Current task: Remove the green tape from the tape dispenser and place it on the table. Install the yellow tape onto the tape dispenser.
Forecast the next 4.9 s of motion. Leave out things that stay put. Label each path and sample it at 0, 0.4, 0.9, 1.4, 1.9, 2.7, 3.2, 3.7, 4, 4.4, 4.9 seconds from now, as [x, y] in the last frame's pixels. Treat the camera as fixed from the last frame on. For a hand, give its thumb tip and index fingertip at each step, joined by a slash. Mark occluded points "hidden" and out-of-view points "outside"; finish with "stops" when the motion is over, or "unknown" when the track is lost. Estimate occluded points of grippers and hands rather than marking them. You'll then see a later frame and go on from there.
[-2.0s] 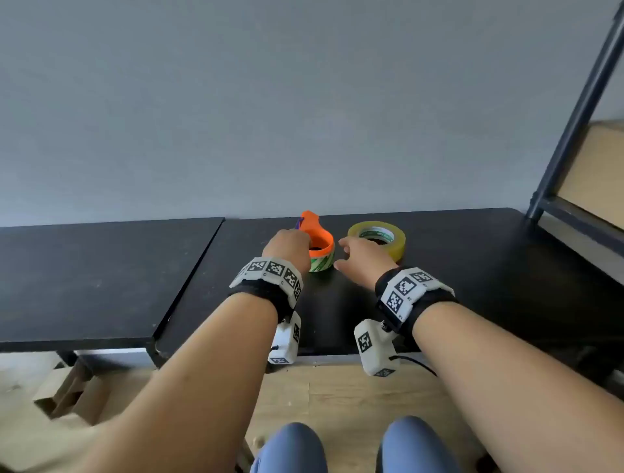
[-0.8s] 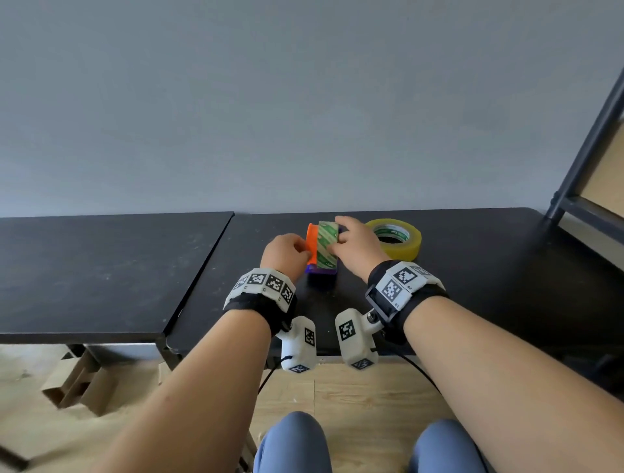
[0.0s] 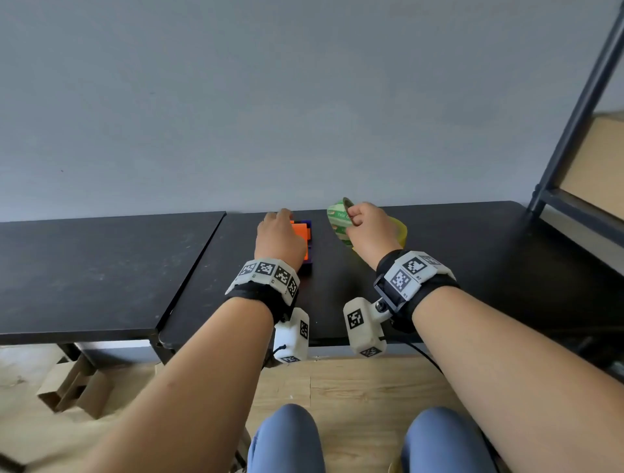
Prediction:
green patterned tape roll: [341, 220] [423, 230] [447, 255] [471, 254] stops
yellow tape roll: [397, 232] [397, 232] [397, 232] [397, 232] [397, 232] [397, 232] [372, 233] [379, 232] [376, 225] [335, 206] [276, 231]
left hand: [288, 237]/[289, 215] [367, 237]/[372, 217] [387, 241]/[394, 225] [311, 233]/[314, 224] [284, 226]/[276, 223] [277, 251]/[279, 254] [324, 223]/[324, 211] [356, 233]/[354, 238] [353, 228]/[349, 231] [311, 207]/[307, 214] [262, 230]/[254, 245]
right hand: [355, 225]/[350, 210] [441, 236]/[429, 224] [470, 255]/[456, 255] [377, 231]/[366, 224] [310, 249]/[315, 247] [318, 252]/[325, 235] [383, 232]/[382, 224] [391, 233]/[398, 237] [388, 227]/[395, 229] [350, 204]/[360, 204] [300, 239]/[293, 234]

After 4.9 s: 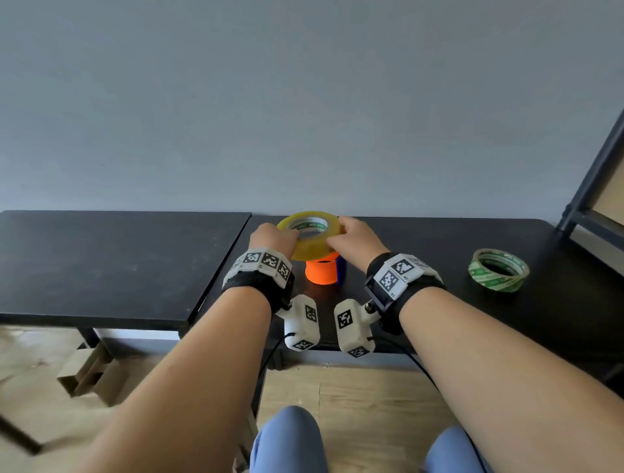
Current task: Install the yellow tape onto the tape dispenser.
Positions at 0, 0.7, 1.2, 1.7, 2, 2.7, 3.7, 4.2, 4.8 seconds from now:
orange and purple tape dispenser: [325, 268] [327, 272] [331, 268] [341, 261] [338, 261] [335, 267] [335, 267] [340, 254] [344, 254]
yellow tape roll: [309, 234] [316, 246] [322, 246] [323, 242] [320, 249] [327, 246] [335, 258] [333, 265] [337, 264]
left hand: [293, 233]/[285, 247] [295, 244]/[290, 259] [315, 250]/[310, 238] [325, 265]/[319, 242] [305, 243]/[306, 229] [303, 242]/[295, 234] [311, 254]/[308, 243] [308, 262]/[302, 275] [308, 260]/[305, 270]
right hand: [331, 244]/[324, 238] [336, 255]/[338, 231] [340, 261]/[345, 235] [377, 252]/[376, 237] [368, 238]/[366, 225] [348, 234]/[358, 253] [363, 256]/[370, 260] [367, 251]/[365, 236] [368, 257]/[367, 245]

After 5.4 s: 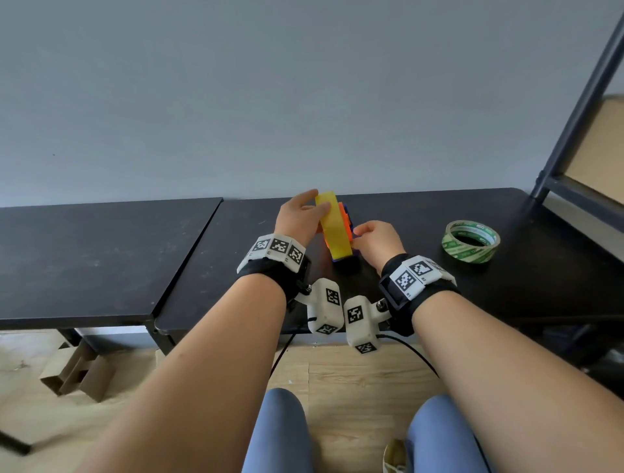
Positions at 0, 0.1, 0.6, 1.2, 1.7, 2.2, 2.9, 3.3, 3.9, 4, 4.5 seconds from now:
orange and purple tape dispenser: [345, 229] [351, 232] [352, 241] [346, 245] stops
yellow tape roll: [333, 225] [340, 224] [346, 225] stops
left hand: [328, 205]/[316, 193] [342, 203]/[328, 191] [335, 224]/[333, 203] [336, 214]/[333, 201] [347, 212]/[343, 202] [345, 204]/[339, 202] [348, 216]/[334, 201] [343, 201]/[337, 203] [344, 215]/[334, 201] [344, 212]/[335, 201] [339, 198]/[334, 202]
right hand: [355, 243]/[348, 236] [357, 237]/[348, 230] [354, 227]/[348, 231] [354, 231]/[347, 235] [356, 244]/[341, 228] [354, 246]/[342, 228] [355, 237]/[347, 227] [352, 244]/[340, 229] stops

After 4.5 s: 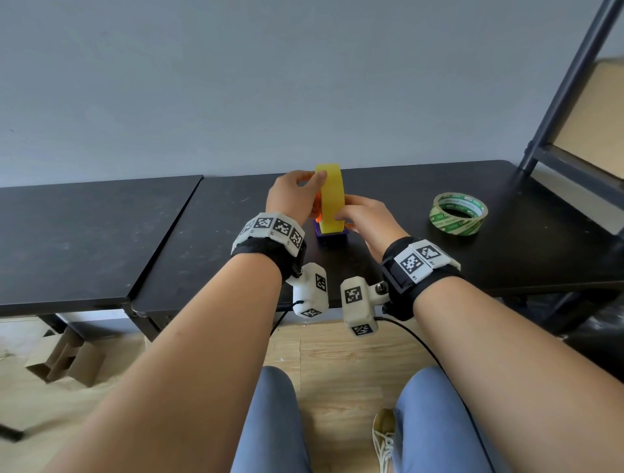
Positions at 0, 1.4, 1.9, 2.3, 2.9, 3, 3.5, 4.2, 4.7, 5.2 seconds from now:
left hand: [322, 170]/[318, 175] [329, 188]/[315, 174] [327, 171]/[330, 184] [327, 193]/[317, 175] [327, 174]/[322, 174] [325, 170]/[320, 174] [328, 189]/[313, 174] [326, 169]/[326, 178] [328, 186]/[315, 174] [327, 174]/[329, 183]
right hand: [335, 218]/[324, 204] [334, 214]/[325, 205] [334, 223]/[323, 202] [333, 211]/[324, 210] [337, 219]/[322, 202] [337, 225]/[322, 203] [333, 206]/[330, 206] [336, 226]/[323, 203] [333, 203]/[331, 203] [340, 217]/[326, 209]

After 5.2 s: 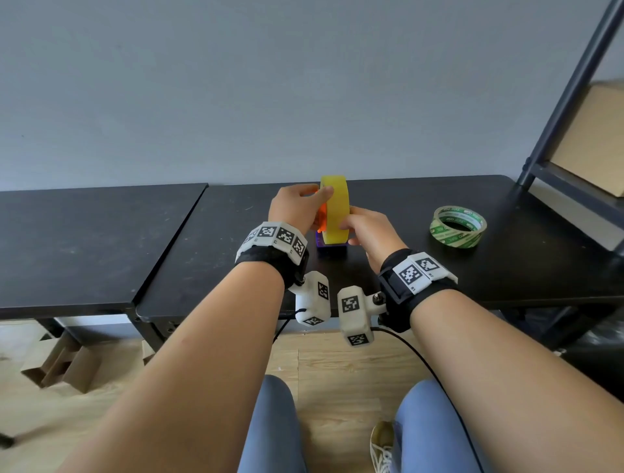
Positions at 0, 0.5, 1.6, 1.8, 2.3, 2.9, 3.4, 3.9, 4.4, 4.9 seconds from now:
left hand: [331, 186]/[333, 195] [330, 187]/[330, 193] [326, 182]/[322, 189] [326, 182]/[321, 189] [327, 184]/[323, 191] [327, 186]/[323, 190] [326, 185]/[324, 190] [327, 186]/[324, 192] [306, 184]/[317, 203] [312, 203]/[320, 211]
right hand: [343, 228]/[329, 220] [341, 219]/[339, 219] [336, 201]/[337, 220] [337, 202]/[331, 212] [339, 211]/[332, 207] [344, 226]/[332, 212] [336, 198]/[332, 213] [346, 220]/[342, 192] [337, 213]/[337, 200] [332, 186]/[347, 216]

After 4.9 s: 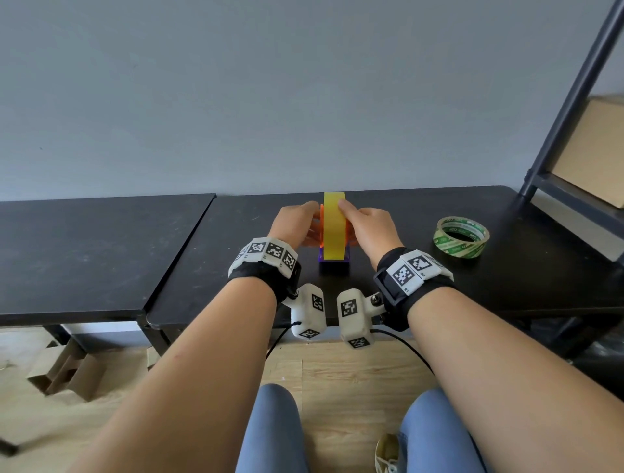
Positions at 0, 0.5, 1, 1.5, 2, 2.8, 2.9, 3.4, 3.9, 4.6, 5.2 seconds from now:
orange and purple tape dispenser: [331, 238] [330, 238] [331, 243] [334, 219] [329, 226] [331, 216] stops
yellow tape roll: [334, 225] [332, 224] [331, 231] [324, 221] [319, 225] [324, 236] [324, 238] [321, 239] [323, 242] [321, 240] [318, 242]
left hand: [318, 214]/[326, 222] [325, 218]/[329, 221] [329, 194]/[326, 221] [326, 201]/[326, 211] [327, 197]/[320, 214] [337, 215]/[323, 227] [339, 219]/[323, 230] [337, 218]/[321, 228] [339, 225]/[323, 233] [335, 222]/[316, 231] [335, 222]/[327, 227]
right hand: [338, 198]/[352, 226] [335, 213]/[332, 222] [334, 192]/[339, 223] [347, 197]/[351, 195] [343, 207]/[338, 208] [347, 217]/[336, 212] [350, 220]/[337, 219] [349, 227]/[334, 217] [350, 224]/[337, 224] [351, 228]/[344, 230] [353, 227]/[348, 230]

